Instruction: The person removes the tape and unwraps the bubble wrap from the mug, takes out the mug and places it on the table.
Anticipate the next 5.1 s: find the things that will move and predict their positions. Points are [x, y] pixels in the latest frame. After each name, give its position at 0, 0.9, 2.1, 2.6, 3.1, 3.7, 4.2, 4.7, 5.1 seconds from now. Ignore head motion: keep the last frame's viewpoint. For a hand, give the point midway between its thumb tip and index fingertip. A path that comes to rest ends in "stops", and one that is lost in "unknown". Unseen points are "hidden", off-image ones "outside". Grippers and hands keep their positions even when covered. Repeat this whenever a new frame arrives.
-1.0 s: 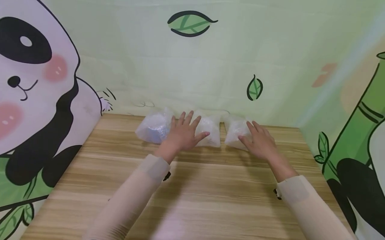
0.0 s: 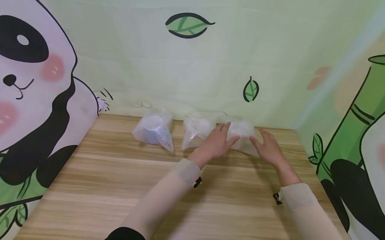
clear bubble wrap sheet: [242, 135] [243, 133] [244, 132] [247, 137] [247, 148] [246, 163] [242, 171] [233, 174] [222, 173]
cream mug: [241, 135] [243, 133] [243, 133] [246, 137] [246, 147] [244, 163] [240, 172] [230, 175] [220, 174]
left hand: [228, 129] [227, 129] [227, 129] [230, 133] [231, 142] [227, 157] [224, 168] [214, 173] [204, 174]
right hand: [248, 132] [248, 129] [247, 129] [251, 134] [252, 144] [251, 159] [246, 169] [236, 172] [225, 173]

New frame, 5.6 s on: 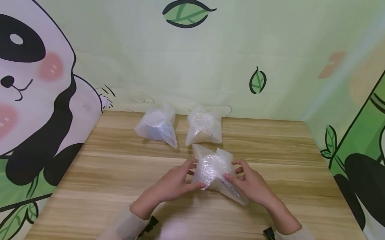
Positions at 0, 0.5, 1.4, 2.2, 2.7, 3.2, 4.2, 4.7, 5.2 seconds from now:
left hand: [200, 169] [207, 169] [213, 166] [215, 163] [215, 162] [215, 163] [215, 156] [211, 157] [195, 156]
right hand: [223, 164] [223, 163] [220, 163] [219, 163] [221, 162] [220, 163] [216, 164] stops

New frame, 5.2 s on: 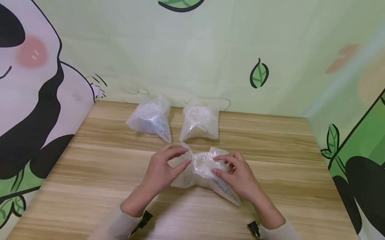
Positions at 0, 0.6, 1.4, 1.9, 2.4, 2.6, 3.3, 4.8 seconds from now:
clear bubble wrap sheet: [205, 172] [199, 171] stops
left hand: [188, 154] [171, 152] [155, 154] [151, 150] [158, 149] [171, 155] [176, 160] [172, 162]

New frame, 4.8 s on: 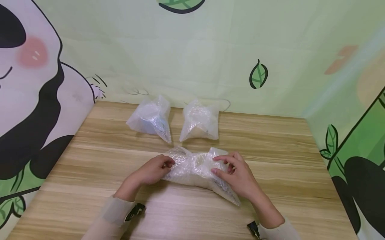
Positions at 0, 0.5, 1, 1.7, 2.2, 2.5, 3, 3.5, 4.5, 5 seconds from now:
clear bubble wrap sheet: [197, 171] [196, 171] [197, 171] [204, 169] [203, 169] [204, 169] [209, 171] stops
left hand: [172, 163] [170, 157] [179, 152] [208, 161] [206, 161] [207, 158] [206, 158] unknown
right hand: [209, 162] [209, 162] [209, 162] [208, 167] [209, 167] [212, 166] [225, 161] [237, 159] [251, 159] [255, 160]

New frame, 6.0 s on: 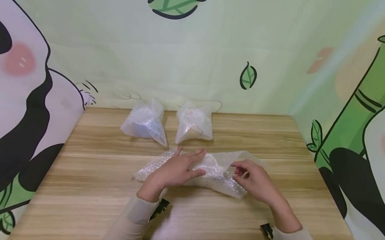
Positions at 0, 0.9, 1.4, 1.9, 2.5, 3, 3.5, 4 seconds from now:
right hand: [227, 168] [230, 170] [234, 169] [235, 168] [237, 168] [238, 168] [238, 170] [215, 169]

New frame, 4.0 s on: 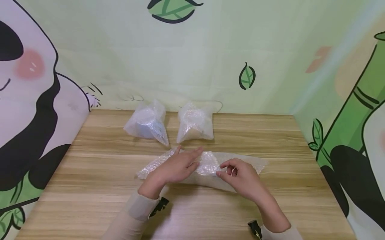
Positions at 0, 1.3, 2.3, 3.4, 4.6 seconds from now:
clear bubble wrap sheet: [205, 171] [204, 172] [204, 177] [201, 187] [200, 192]
left hand: [199, 152] [196, 162] [194, 176] [183, 174] [183, 189]
right hand: [214, 167] [215, 175] [214, 184] [215, 186] [221, 187]

